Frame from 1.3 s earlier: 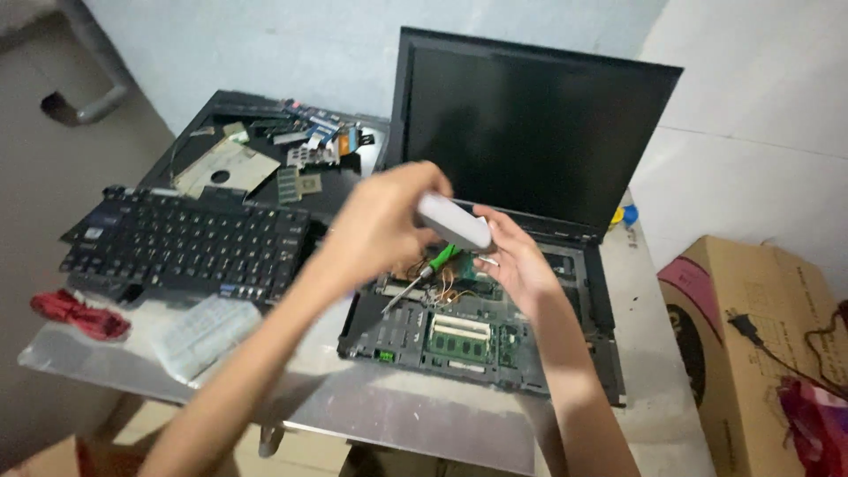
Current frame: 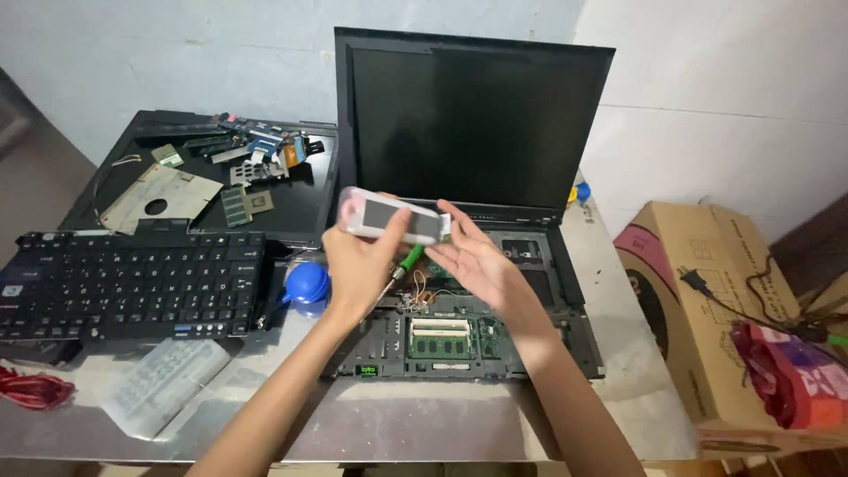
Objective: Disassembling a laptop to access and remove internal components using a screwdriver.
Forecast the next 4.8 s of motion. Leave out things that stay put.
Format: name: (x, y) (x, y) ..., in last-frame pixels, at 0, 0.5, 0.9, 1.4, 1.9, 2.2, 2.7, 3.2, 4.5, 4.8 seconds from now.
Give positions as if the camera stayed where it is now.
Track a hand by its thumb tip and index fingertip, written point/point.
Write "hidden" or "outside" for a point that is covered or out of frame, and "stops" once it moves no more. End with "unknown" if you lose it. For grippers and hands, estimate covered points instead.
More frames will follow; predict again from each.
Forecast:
white and grey oblong case with clear pink end: (394, 219) (397, 224) (386, 220) (399, 226) (386, 217) (395, 216) (379, 212) (371, 214) (421, 252) (423, 259)
left hand: (410, 216)/(400, 203) (412, 214)/(403, 208) (398, 204)/(394, 219) (414, 221)/(401, 208) (397, 211)/(389, 211) (395, 208)/(382, 200) (390, 203)/(385, 202) (372, 199)/(370, 203) (445, 257)/(431, 234) (450, 263)/(437, 236)
right hand: (453, 225)/(440, 203) (452, 225)/(438, 203) (454, 224)/(440, 206) (459, 219)/(443, 201) (458, 219)/(442, 201) (457, 220)/(441, 201) (448, 223)/(433, 209) (452, 234)/(451, 214) (478, 210)/(438, 224) (475, 211)/(436, 227)

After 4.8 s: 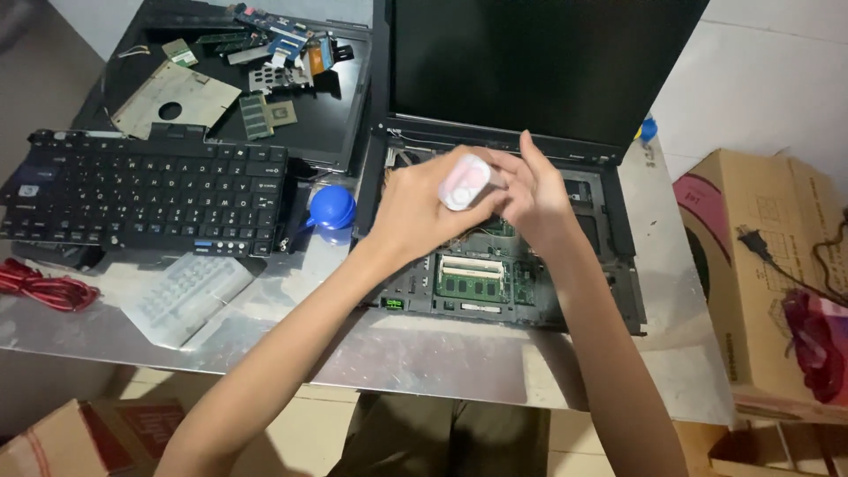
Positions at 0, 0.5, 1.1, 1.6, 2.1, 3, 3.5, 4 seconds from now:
white and grey oblong case with clear pink end: (469, 183) (449, 160) (460, 168) (454, 157) (435, 148) (392, 149) (392, 168) (400, 219)
green-handled screwdriver: (437, 196) (437, 196) (437, 196) (437, 196) (437, 196) (472, 193) (438, 191) (455, 172)
small white and metal tool piece: hidden (489, 182) (494, 189) (498, 194) (534, 165) (540, 174) (486, 190) (487, 187)
left hand: (501, 189)/(488, 156) (480, 174)/(466, 143) (493, 188)/(480, 157) (482, 173)/(466, 140) (460, 146)/(446, 155) (417, 138)/(398, 127) (428, 153)/(413, 137) (451, 225)/(433, 201)
right hand: (530, 133)/(478, 152) (525, 136)/(477, 152) (519, 139)/(481, 150) (499, 144)/(481, 148) (524, 143)/(514, 151) (533, 152)/(522, 166) (479, 159)/(472, 177) (483, 164)/(474, 180)

